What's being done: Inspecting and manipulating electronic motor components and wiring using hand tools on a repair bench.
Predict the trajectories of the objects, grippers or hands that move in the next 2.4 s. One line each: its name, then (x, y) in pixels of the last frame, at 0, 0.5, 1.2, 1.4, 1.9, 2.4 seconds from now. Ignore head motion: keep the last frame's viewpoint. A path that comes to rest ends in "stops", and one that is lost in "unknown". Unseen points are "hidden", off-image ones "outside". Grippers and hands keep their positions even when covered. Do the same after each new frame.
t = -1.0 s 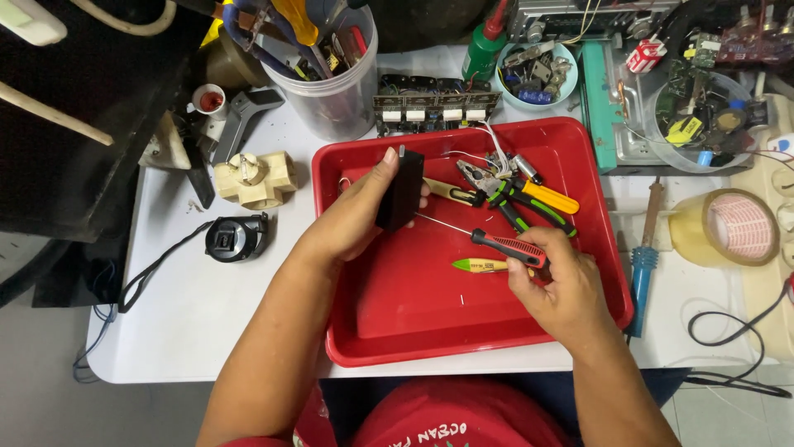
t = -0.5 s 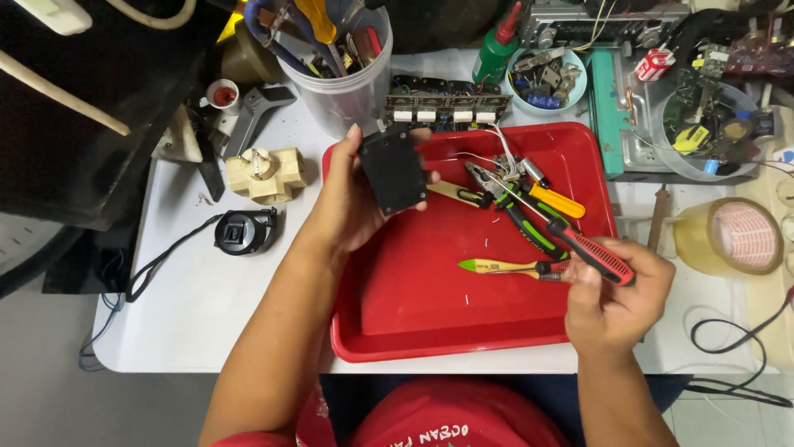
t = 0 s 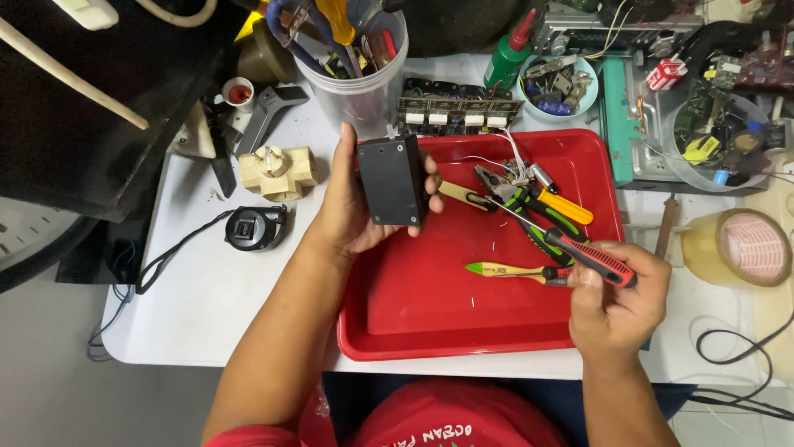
black rectangular box with corner screws: (392, 181) (399, 180) (405, 178) stops

